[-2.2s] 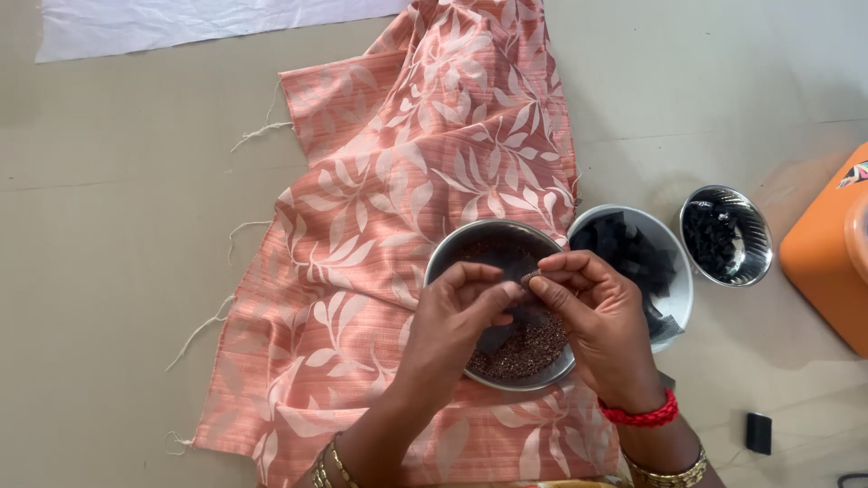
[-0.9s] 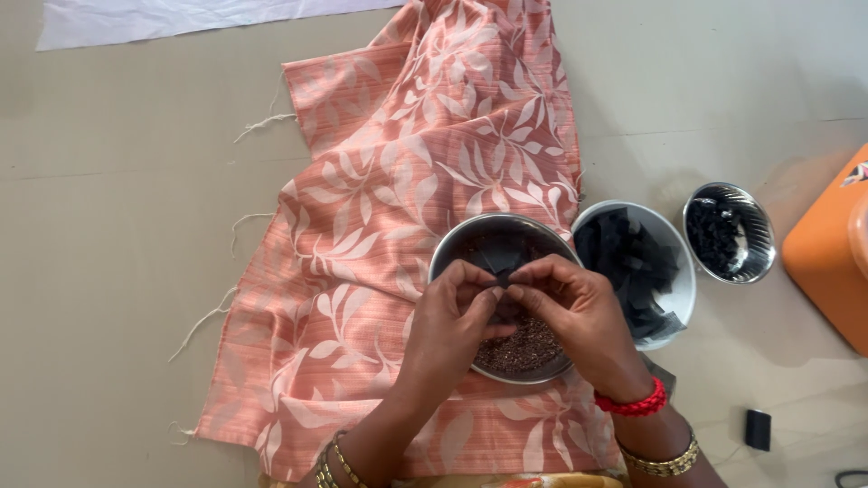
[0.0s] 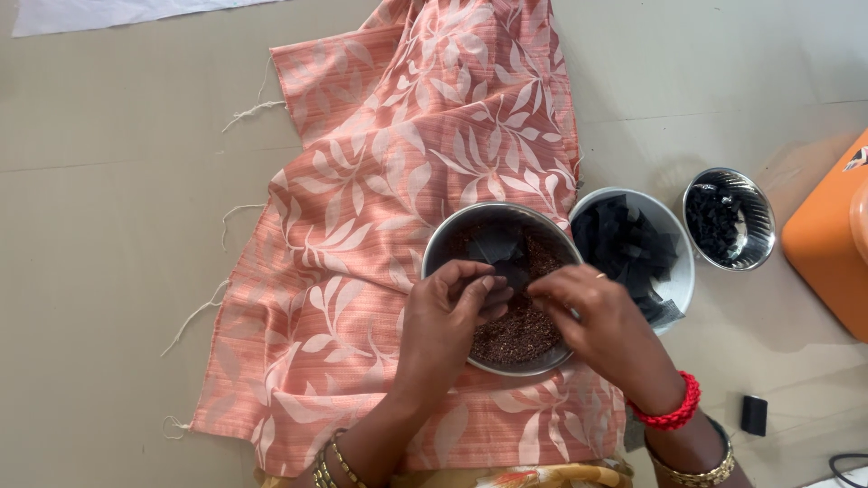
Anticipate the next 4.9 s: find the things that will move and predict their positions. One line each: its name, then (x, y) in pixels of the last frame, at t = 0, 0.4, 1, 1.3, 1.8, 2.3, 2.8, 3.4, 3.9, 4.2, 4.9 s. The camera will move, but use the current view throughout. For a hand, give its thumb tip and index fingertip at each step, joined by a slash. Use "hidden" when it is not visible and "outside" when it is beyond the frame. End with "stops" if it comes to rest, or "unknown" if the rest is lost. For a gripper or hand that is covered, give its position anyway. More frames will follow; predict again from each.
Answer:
small black mesh fabric piece: (505, 281) (501, 286) (516, 307) (519, 311) (518, 312) (520, 310) (521, 321) (524, 331) (525, 331) (528, 329) (524, 319)
left hand: (483, 280)/(494, 274) (482, 281)/(497, 279) (513, 296)/(529, 298) (510, 301)/(532, 297) (508, 300)/(532, 294) (502, 298)/(525, 292) (507, 318)/(530, 319) (506, 328)/(531, 329) (515, 330)/(539, 337) (520, 329)/(542, 338) (510, 330)/(511, 314)
right hand: (538, 304)/(535, 287) (535, 318)/(523, 308) (541, 311)/(527, 297) (552, 310)/(528, 291) (548, 311)/(535, 293) (572, 311)/(557, 293) (550, 341)/(536, 316) (555, 347)/(539, 332) (540, 341)/(536, 327) (542, 334)/(540, 321) (544, 331)/(544, 311)

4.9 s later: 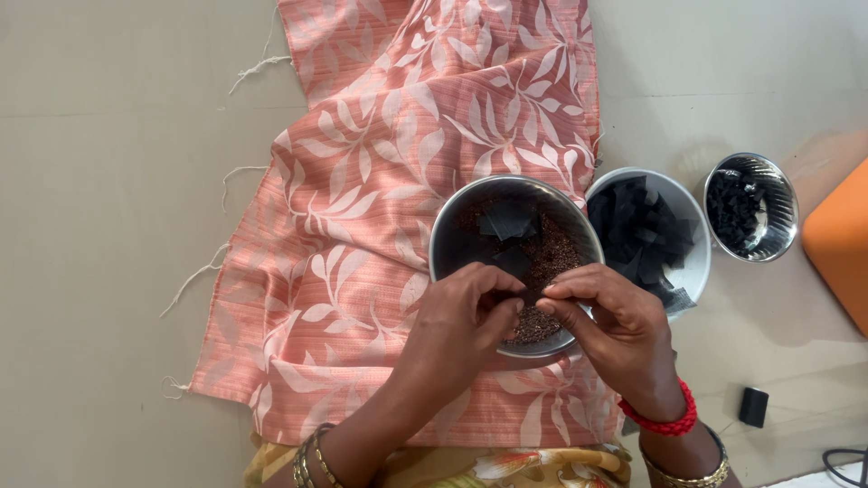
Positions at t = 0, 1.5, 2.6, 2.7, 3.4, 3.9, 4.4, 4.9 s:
small black mesh fabric piece: (529, 297) hidden (543, 299) (540, 300) (538, 305) (539, 305) (553, 316) (568, 328)
left hand: (515, 307)/(516, 291) (535, 304)/(529, 297) (531, 299)/(533, 294) (532, 300)/(533, 296) (531, 306)/(534, 296) (531, 308)/(528, 297) (531, 317)/(524, 302) (556, 345)/(542, 341)
right hand: (549, 311)/(551, 290) (543, 314)/(542, 303) (559, 304)/(542, 291) (556, 306)/(540, 293) (556, 313)/(542, 307) (550, 317)/(543, 304) (555, 348)/(535, 309) (588, 317)/(581, 320)

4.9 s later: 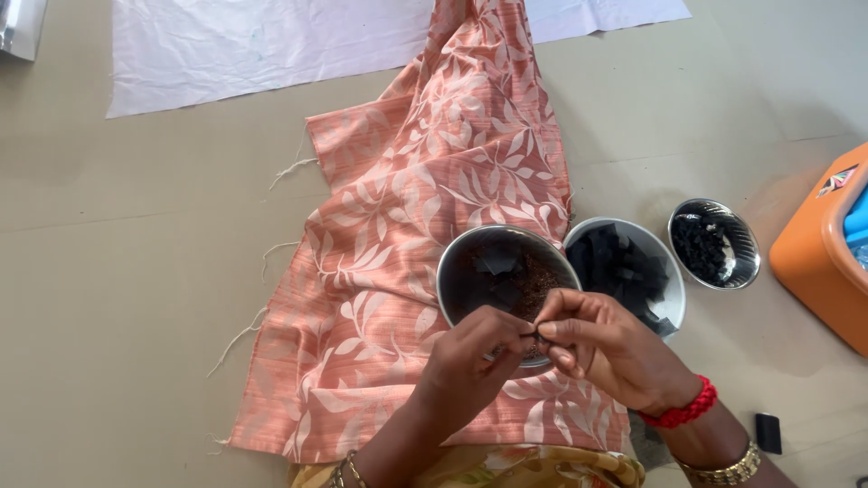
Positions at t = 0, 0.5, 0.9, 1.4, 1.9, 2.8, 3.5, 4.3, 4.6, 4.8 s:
small black mesh fabric piece: (536, 333) hidden hidden hidden (522, 328) hidden (637, 238) hidden hidden hidden
small black mesh fabric piece: hidden hidden hidden hidden hidden hidden hidden (482, 260) (500, 268) (493, 275)
left hand: (528, 348)/(514, 343) (513, 336)/(497, 322) (532, 348)/(522, 347) (505, 336)/(492, 318) (516, 336)/(502, 320) (507, 345)/(496, 325) (481, 313)/(484, 304) (480, 318)/(481, 304) (487, 295)/(470, 273) (499, 288)/(487, 271)
right hand: (552, 325)/(547, 328) (535, 357)/(510, 318) (541, 332)/(536, 323) (517, 366)/(501, 312) (531, 317)/(520, 295) (511, 357)/(496, 319) (637, 247)/(634, 233) (498, 267)/(494, 255) (524, 264)/(516, 259) (522, 278)/(514, 270)

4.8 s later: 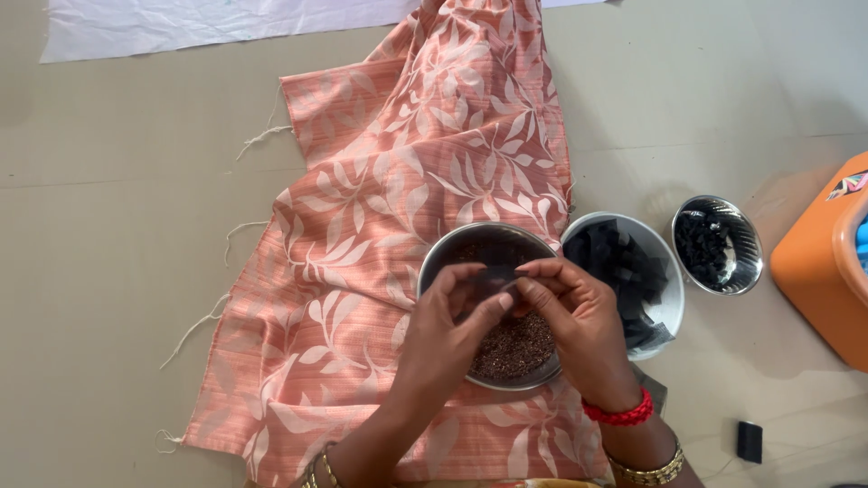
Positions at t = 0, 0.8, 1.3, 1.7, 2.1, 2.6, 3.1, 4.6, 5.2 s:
small black mesh fabric piece: (498, 279) (483, 319) (496, 332) (498, 334) (500, 335) (504, 338) (505, 332) (493, 309) (488, 310)
left hand: (504, 299)/(490, 274) (474, 314)/(489, 305) (491, 322)/(509, 317) (492, 322)/(511, 320) (494, 322)/(512, 318) (502, 342)/(515, 330) (493, 330)/(493, 316) (478, 297)/(487, 293) (477, 298)/(482, 295)
right hand: (530, 286)/(521, 274) (532, 338)/(522, 332) (519, 334)/(509, 320) (525, 335)/(513, 319) (529, 339)/(515, 321) (525, 338)/(512, 321) (528, 325)/(519, 312) (530, 339)/(526, 326) (474, 405)/(443, 375)

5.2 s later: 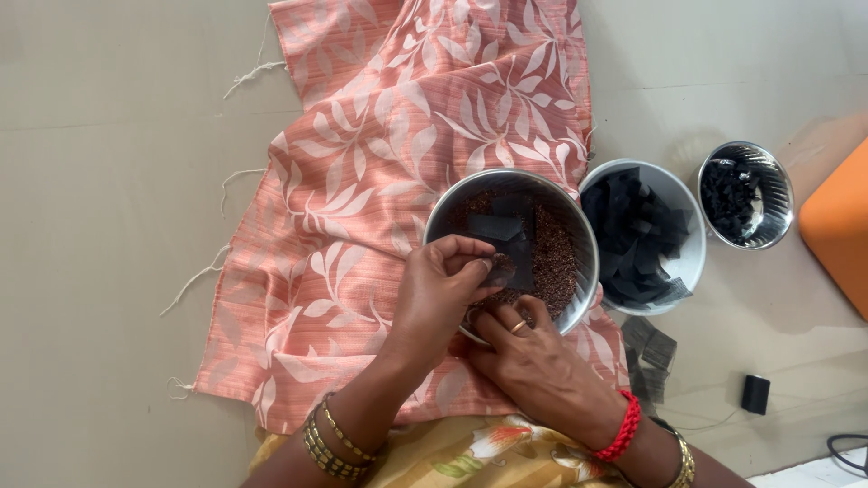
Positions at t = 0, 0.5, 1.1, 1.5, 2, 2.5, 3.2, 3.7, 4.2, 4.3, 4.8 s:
small black mesh fabric piece: (499, 270) (498, 261) (502, 268) (516, 278) (516, 279) (518, 271) (515, 278) (524, 269) (526, 269) (528, 268) (537, 266)
left hand: (487, 258)/(493, 254) (485, 248)/(490, 245) (487, 256)/(494, 251) (500, 264)/(507, 258) (504, 266)/(510, 260) (497, 265)/(504, 259) (500, 264)/(505, 259) (507, 265)/(518, 264) (512, 268)/(517, 264) (513, 268)/(517, 264) (524, 267)/(531, 267)
right hand: (483, 367)/(451, 337) (480, 358)/(451, 330) (518, 356)/(514, 338) (566, 293)/(549, 265) (563, 303)/(526, 269) (537, 293)/(542, 288) (535, 315)/(531, 261) (548, 282)/(542, 276) (549, 283)/(539, 275) (552, 281)/(541, 275) (557, 270)/(556, 264)

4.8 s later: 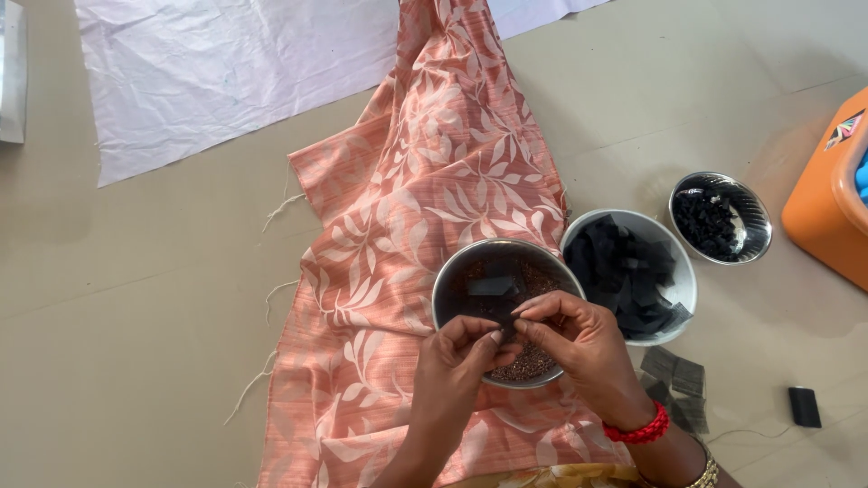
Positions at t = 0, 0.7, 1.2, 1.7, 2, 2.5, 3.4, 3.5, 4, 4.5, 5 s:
small black mesh fabric piece: (507, 328) (510, 331) (525, 330) (530, 334) (529, 334) (527, 330) (516, 357) (520, 355) hidden hidden hidden
left hand: (494, 331)/(502, 330) (504, 337)/(506, 330) (519, 332)/(514, 322) (520, 338)/(516, 329) (519, 339)/(513, 330) (515, 335)/(508, 311) (508, 352)/(506, 342) (507, 349)/(500, 340) (517, 358)/(511, 348) (504, 353)/(495, 333) (521, 355)/(512, 340)
right hand: (526, 328)/(524, 323) (526, 336)/(522, 305) (531, 337)/(524, 327) (539, 338)/(524, 328) (537, 338)/(525, 328) (544, 329)/(532, 324) (534, 368)/(519, 352) (534, 376)/(527, 354) (531, 340)/(527, 339) (533, 380)/(505, 339) (530, 340)/(527, 329)

